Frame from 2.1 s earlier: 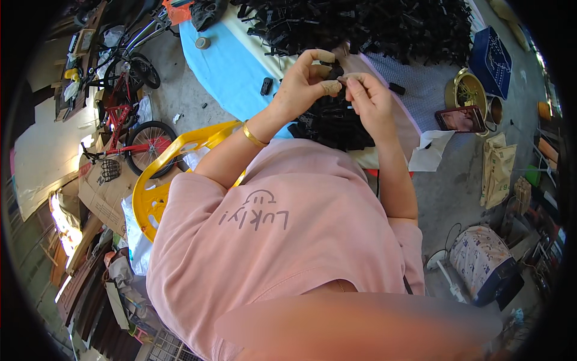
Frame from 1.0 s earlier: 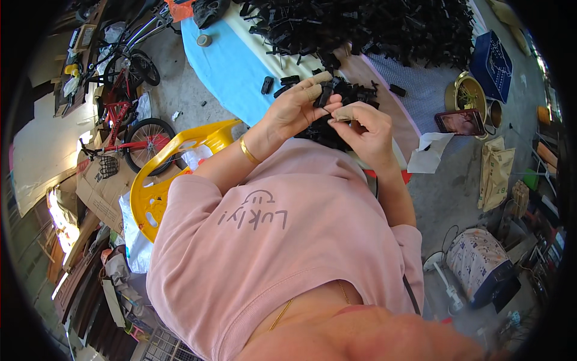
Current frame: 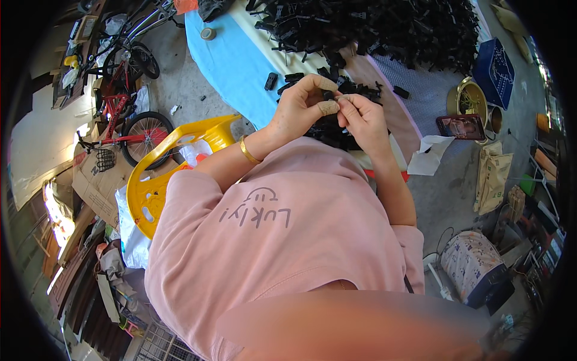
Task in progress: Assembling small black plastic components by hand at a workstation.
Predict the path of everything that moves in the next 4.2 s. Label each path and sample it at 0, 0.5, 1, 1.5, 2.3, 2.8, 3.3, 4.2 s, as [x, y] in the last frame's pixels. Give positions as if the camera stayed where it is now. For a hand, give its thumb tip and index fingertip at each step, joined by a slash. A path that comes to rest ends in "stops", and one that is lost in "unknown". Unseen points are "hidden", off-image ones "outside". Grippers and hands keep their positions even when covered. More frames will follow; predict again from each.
small metal trimming blade: [338, 97] [334, 73] [347, 52] [357, 103] [341, 100] [340, 102] [362, 111] [346, 107]
small black plastic part: [329, 96] [312, 85] hidden hidden hidden hidden hidden hidden
small black plastic part: hidden hidden [310, 95] [345, 86] [335, 92] [333, 99] stops
left hand: [334, 107]/[332, 88] [321, 92]/[319, 77] [315, 101]/[321, 88] [347, 100]/[344, 72] [336, 102]/[336, 87] [337, 104]/[337, 95] [333, 89]/[345, 84] [343, 114]/[344, 95]
right hand: [341, 100]/[334, 105] [338, 72]/[338, 80] [350, 54]/[351, 51] [347, 103]/[350, 99] [346, 101]/[340, 100] [344, 104]/[339, 109] [351, 114]/[358, 107] [352, 109]/[344, 117]

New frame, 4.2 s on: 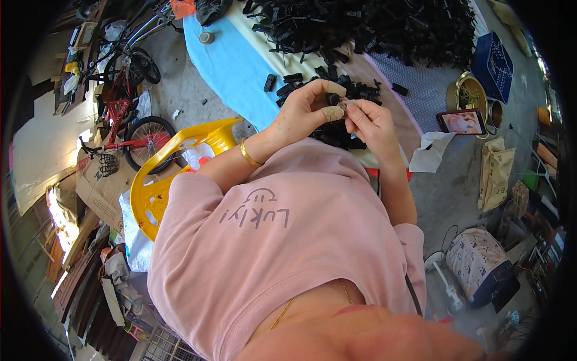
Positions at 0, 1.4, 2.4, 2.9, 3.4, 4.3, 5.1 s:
small metal trimming blade: [343, 106] [360, 83] [359, 106] [351, 104] [344, 103] [375, 120] [348, 103]
small black plastic part: hidden [350, 66] [341, 106] [334, 96] [335, 99] [355, 127] [336, 99]
left hand: [341, 112]/[341, 93] [339, 72]/[338, 69] [333, 129]/[349, 84] [339, 112]/[341, 87] [338, 111]/[344, 92] [334, 137]/[346, 125] [343, 108]/[345, 91]
right hand: [349, 107]/[342, 115] [364, 91]/[362, 85] [347, 109]/[348, 102] [360, 103]/[354, 97] [346, 107]/[337, 104] [363, 131]/[362, 117] [353, 106]/[347, 109]

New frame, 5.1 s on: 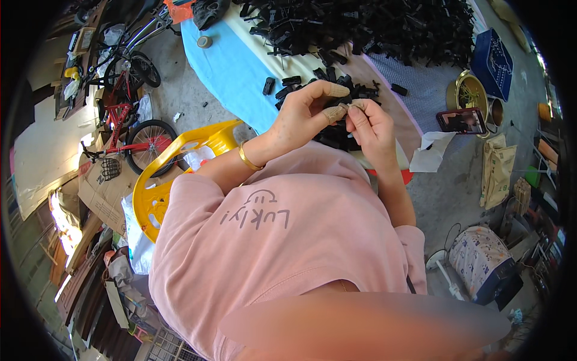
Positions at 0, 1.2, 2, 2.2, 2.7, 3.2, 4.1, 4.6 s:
small black plastic part: hidden [292, 54] [341, 102] [336, 99] [328, 98] [335, 113] [343, 111] [336, 107]
left hand: [341, 111]/[343, 94] [304, 55]/[301, 48] [341, 122]/[350, 89] [341, 115]/[341, 89] [338, 108]/[334, 94] [340, 129]/[350, 86] [340, 121]/[338, 107] [341, 116]/[343, 100]
right hand: [351, 109]/[346, 112] [348, 105]/[349, 102] [340, 108]/[345, 102] [347, 104]/[342, 102] [342, 104]/[334, 105] [340, 114]/[344, 105] [360, 113]/[354, 111] [349, 112]/[344, 114]

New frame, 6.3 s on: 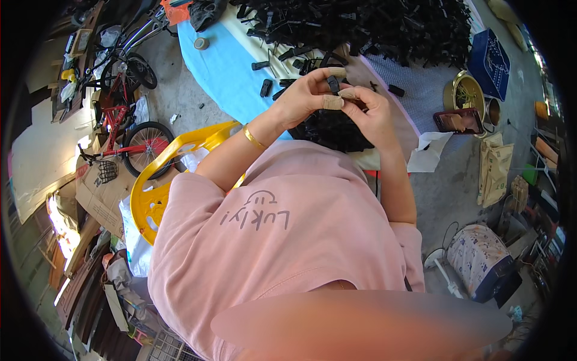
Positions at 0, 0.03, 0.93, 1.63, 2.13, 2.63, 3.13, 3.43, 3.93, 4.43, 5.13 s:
small metal trimming blade: [348, 99] [348, 100] [341, 100] [364, 120] [348, 114] [340, 114] [342, 109] [339, 115] [347, 120] [344, 116] [344, 108]
small black plastic part: [334, 86] [333, 86] [329, 98] [345, 131] [339, 110] [327, 111] hidden hidden hidden hidden hidden
small black plastic part: hidden hidden hidden hidden hidden hidden hidden [304, 63] [341, 113] [342, 107] [337, 102]
left hand: [341, 104]/[345, 78] [341, 104]/[344, 78] [336, 107]/[340, 90] [333, 148]/[345, 121] [338, 121]/[333, 108] [330, 119]/[332, 108] [314, 83]/[309, 62] [307, 67]/[305, 54] [333, 107]/[342, 101] [337, 130]/[349, 99] [340, 114]/[345, 93]
right hand: [339, 105]/[339, 96] [339, 107]/[338, 97] [341, 101]/[334, 101] [355, 130]/[357, 120] [356, 114]/[352, 111] [341, 115]/[337, 119] [349, 111]/[349, 109] [338, 121]/[344, 113] [348, 123]/[351, 119] [339, 121]/[343, 119] [348, 113]/[341, 111]

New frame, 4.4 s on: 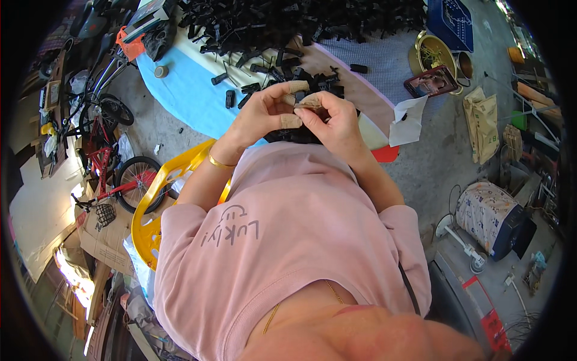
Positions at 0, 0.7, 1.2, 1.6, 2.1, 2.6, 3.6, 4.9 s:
small metal trimming blade: [303, 106] [302, 99] [302, 99] [306, 104] [322, 114] [305, 103] [304, 106] [301, 96]
small black plastic part: [299, 98] [293, 95] [290, 97] [290, 111] [306, 127] [293, 102] hidden hidden
left hand: [300, 122]/[306, 88] [299, 106]/[299, 84] [298, 105]/[296, 90] [295, 124]/[302, 84] [302, 139]/[302, 122] [296, 107]/[296, 94] [257, 75]/[264, 62] [297, 102]/[291, 80]
right hand: [299, 113]/[303, 110] [307, 102]/[301, 102] [305, 102]/[299, 104] [301, 111]/[307, 102] [310, 123]/[312, 112] [312, 105]/[308, 104] [305, 109]/[306, 106] [307, 98]/[303, 97]

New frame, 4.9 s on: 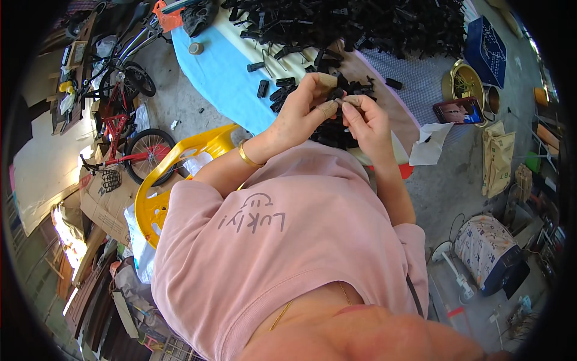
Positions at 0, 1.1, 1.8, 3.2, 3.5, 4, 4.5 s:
small metal trimming blade: [340, 101] [351, 111] [332, 110] [332, 107] [327, 115] [318, 129] [340, 97]
small black plastic part: [334, 95] [335, 119] [324, 104] hidden hidden hidden hidden
small black plastic part: [256, 66] [256, 66] [256, 66] [256, 66] [256, 67] [306, 96] [334, 98]
left hand: [336, 106]/[333, 83] [330, 117]/[340, 94] [324, 115]/[330, 93] [301, 95]/[299, 73] [255, 70]/[254, 60] [312, 107]/[320, 96] [337, 119]/[337, 81]
right hand: [345, 104]/[341, 103] [338, 120]/[346, 109] [339, 115]/[330, 112] [337, 110]/[335, 102] [327, 118]/[328, 110] [320, 132]/[321, 125] [338, 100]/[344, 96]

